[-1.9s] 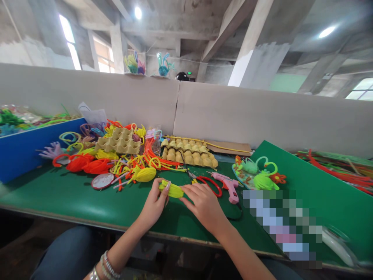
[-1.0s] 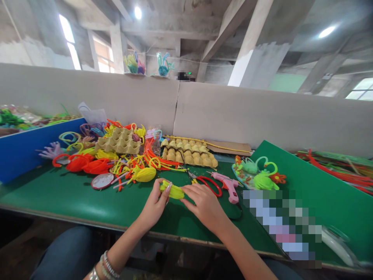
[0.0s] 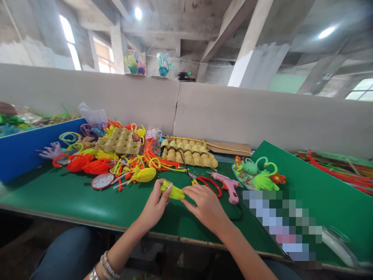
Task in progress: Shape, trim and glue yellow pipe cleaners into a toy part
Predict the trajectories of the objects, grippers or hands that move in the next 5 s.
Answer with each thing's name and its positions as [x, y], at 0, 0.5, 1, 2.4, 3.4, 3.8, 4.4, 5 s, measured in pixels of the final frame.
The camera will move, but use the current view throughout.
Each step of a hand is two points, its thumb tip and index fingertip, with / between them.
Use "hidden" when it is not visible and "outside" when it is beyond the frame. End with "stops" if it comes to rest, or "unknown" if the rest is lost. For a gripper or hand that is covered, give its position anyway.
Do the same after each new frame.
yellow folded pipe cleaner bundle: [174, 191] [174, 192] [174, 192] [175, 192] [173, 192] [173, 192] [172, 192] [176, 201]
left hand: [171, 187]/[170, 186] [171, 188]/[170, 187] [172, 186]/[168, 190] [171, 188]/[169, 192] [176, 190]/[173, 187] [172, 187]/[170, 185] [170, 192]/[171, 189] [169, 197]/[176, 196]
right hand: [183, 198]/[181, 194] [183, 199]/[181, 195] [183, 198]/[181, 191] [183, 200]/[182, 195] [181, 202]/[179, 192] [180, 203]/[182, 191] [184, 206]/[194, 207] [189, 195]/[183, 199]

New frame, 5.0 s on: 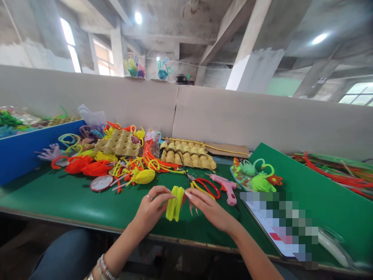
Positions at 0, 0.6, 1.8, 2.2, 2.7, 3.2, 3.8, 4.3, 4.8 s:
yellow folded pipe cleaner bundle: [175, 203] [176, 202] [177, 206] [178, 208] [179, 209] [180, 211] [181, 204] [178, 192] [165, 190]
left hand: [168, 199]/[175, 198] [169, 188]/[173, 191] [174, 198]/[175, 201] [175, 199]/[176, 202] [175, 200]/[176, 203] [176, 201]/[176, 205] [174, 195]/[174, 201] [164, 183]/[171, 199] [169, 186]/[168, 188]
right hand: [187, 196]/[181, 201] [186, 193]/[183, 199] [183, 197]/[183, 203] [184, 198]/[183, 204] [183, 200]/[182, 207] [183, 201]/[181, 207] [187, 197]/[186, 201] [186, 199]/[178, 195] [177, 205]/[176, 187]

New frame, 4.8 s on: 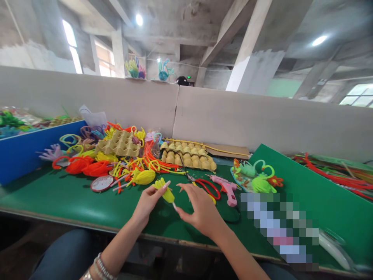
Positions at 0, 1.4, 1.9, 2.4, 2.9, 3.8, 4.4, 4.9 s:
yellow folded pipe cleaner bundle: [165, 191] [170, 193] [168, 192] [167, 193] [166, 192] [167, 192] [174, 216] [173, 207]
left hand: [169, 186]/[168, 189] [173, 191]/[174, 189] [173, 191]/[174, 192] [173, 191]/[171, 195] [173, 190]/[170, 195] [172, 190]/[171, 191] [181, 216]/[179, 191] [181, 207]/[176, 187]
right hand: [177, 206]/[176, 188] [175, 201]/[179, 199] [175, 201]/[180, 204] [174, 203]/[176, 202] [177, 203]/[176, 206] [175, 203]/[180, 194] [175, 206]/[178, 210] [179, 197]/[175, 197]

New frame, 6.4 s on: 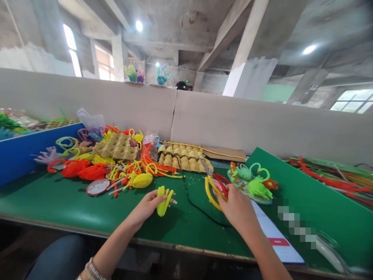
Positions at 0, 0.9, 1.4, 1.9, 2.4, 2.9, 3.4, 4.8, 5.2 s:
yellow folded pipe cleaner bundle: [163, 201] [169, 208] [171, 209] [169, 210] [170, 211] [171, 216] [169, 208] [160, 201] [160, 201]
scissors with red and yellow handles: [212, 183] [195, 201] [194, 202] [195, 202] [193, 203] [191, 203] [192, 202] [199, 215] [199, 215]
left hand: [170, 194]/[173, 194] [177, 199]/[181, 204] [176, 201]/[181, 203] [177, 205]/[183, 214] [177, 208]/[179, 217] [179, 215]/[179, 218] [179, 209]/[177, 213] [169, 200]/[165, 195] [169, 201]/[165, 195]
right hand: [217, 192]/[222, 192] [182, 196]/[186, 198] [178, 201]/[184, 199] [180, 205]/[184, 200] [177, 207]/[182, 201] [176, 207]/[184, 202] [178, 202]/[185, 201] [191, 220]/[191, 212] [189, 220]/[199, 222]

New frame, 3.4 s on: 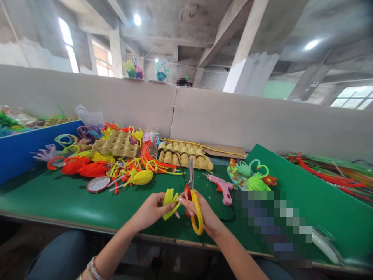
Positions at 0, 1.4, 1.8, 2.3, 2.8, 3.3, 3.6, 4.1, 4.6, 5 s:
yellow folded pipe cleaner bundle: [170, 204] [161, 197] [161, 197] [160, 197] [152, 185] [163, 196] [165, 197] [167, 197] [171, 204] [170, 208]
scissors with red and yellow handles: [193, 198] [199, 210] [199, 210] [198, 211] [202, 197] [204, 201] [204, 201] [203, 204] [208, 202] [208, 202]
left hand: [180, 205]/[177, 209] [170, 196]/[166, 191] [170, 196]/[166, 191] [170, 196]/[164, 190] [161, 183]/[153, 182] [171, 193]/[163, 191] [172, 193]/[166, 191] [173, 197]/[169, 192] [176, 205]/[171, 192] [177, 208]/[173, 193]
right hand: [179, 198]/[186, 197] [191, 215]/[191, 208] [189, 216]/[199, 217] [187, 215]/[202, 220] [197, 198]/[203, 202] [202, 200]/[209, 203] [203, 201]/[211, 205] [202, 202]/[212, 206] [183, 197]/[181, 201] [180, 199]/[181, 206]

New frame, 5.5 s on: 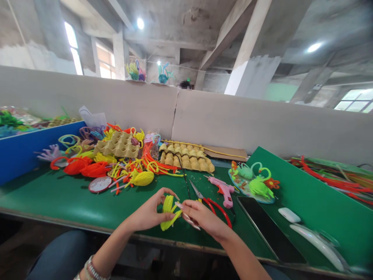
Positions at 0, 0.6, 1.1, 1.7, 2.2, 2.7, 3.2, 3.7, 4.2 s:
yellow folded pipe cleaner bundle: [169, 213] [169, 212] [169, 213] [169, 216] [171, 208] [166, 191] [165, 187] [163, 185] [165, 183]
left hand: [175, 216]/[175, 198] [176, 211]/[174, 194] [176, 216]/[175, 197] [177, 219]/[174, 198] [177, 209]/[174, 195] [169, 189]/[167, 187] [167, 186]/[163, 188] stops
right hand: [178, 204]/[186, 216] [180, 202]/[181, 204] [181, 197]/[185, 208] [179, 198]/[186, 211] [181, 195]/[188, 209] [205, 211]/[212, 203] [220, 212]/[218, 208] [229, 214]/[226, 205] unknown

